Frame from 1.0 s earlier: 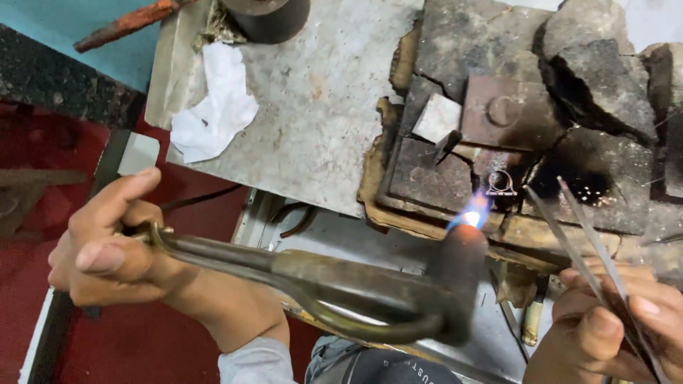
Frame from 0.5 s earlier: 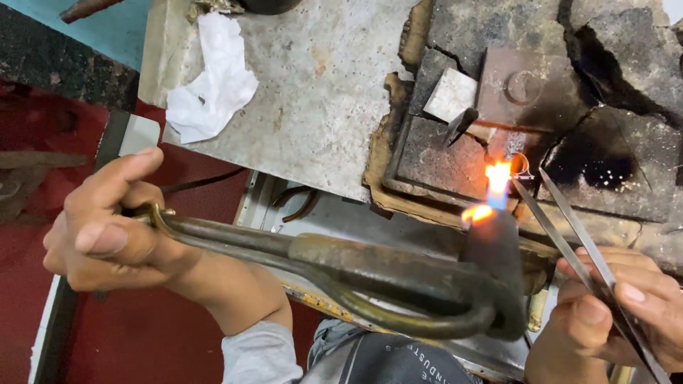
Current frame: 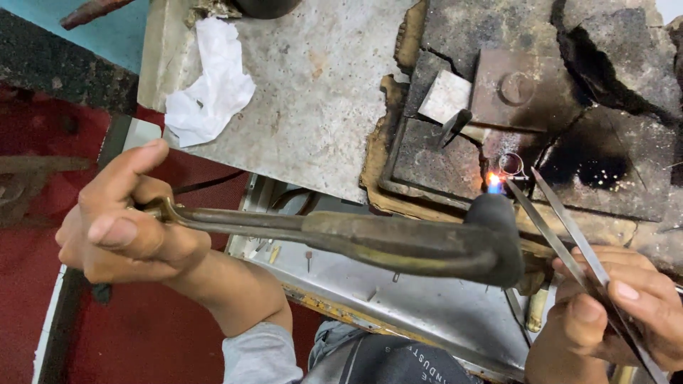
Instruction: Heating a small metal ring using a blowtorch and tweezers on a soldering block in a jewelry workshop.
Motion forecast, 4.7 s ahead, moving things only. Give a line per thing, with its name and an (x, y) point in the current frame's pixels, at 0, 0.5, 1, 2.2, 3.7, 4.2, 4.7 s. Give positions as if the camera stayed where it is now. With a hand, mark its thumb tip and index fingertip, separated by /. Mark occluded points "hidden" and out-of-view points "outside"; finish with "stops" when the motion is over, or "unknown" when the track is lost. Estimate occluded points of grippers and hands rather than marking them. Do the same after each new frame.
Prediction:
brass blowtorch: (336, 235) (327, 243) (332, 246) (337, 242) (355, 232) stops
long metal tweezers: (587, 272) (580, 268) (578, 265) stops
left hand: (94, 220)/(153, 146) (72, 223)/(134, 148) (77, 221)/(133, 145) (76, 218)/(139, 148) (97, 215)/(152, 145) (106, 214)/(155, 147) (111, 215)/(158, 147)
right hand: (594, 300)/(613, 291) (586, 298)/(617, 285) (586, 291)/(614, 290) (584, 291)/(612, 294) stops

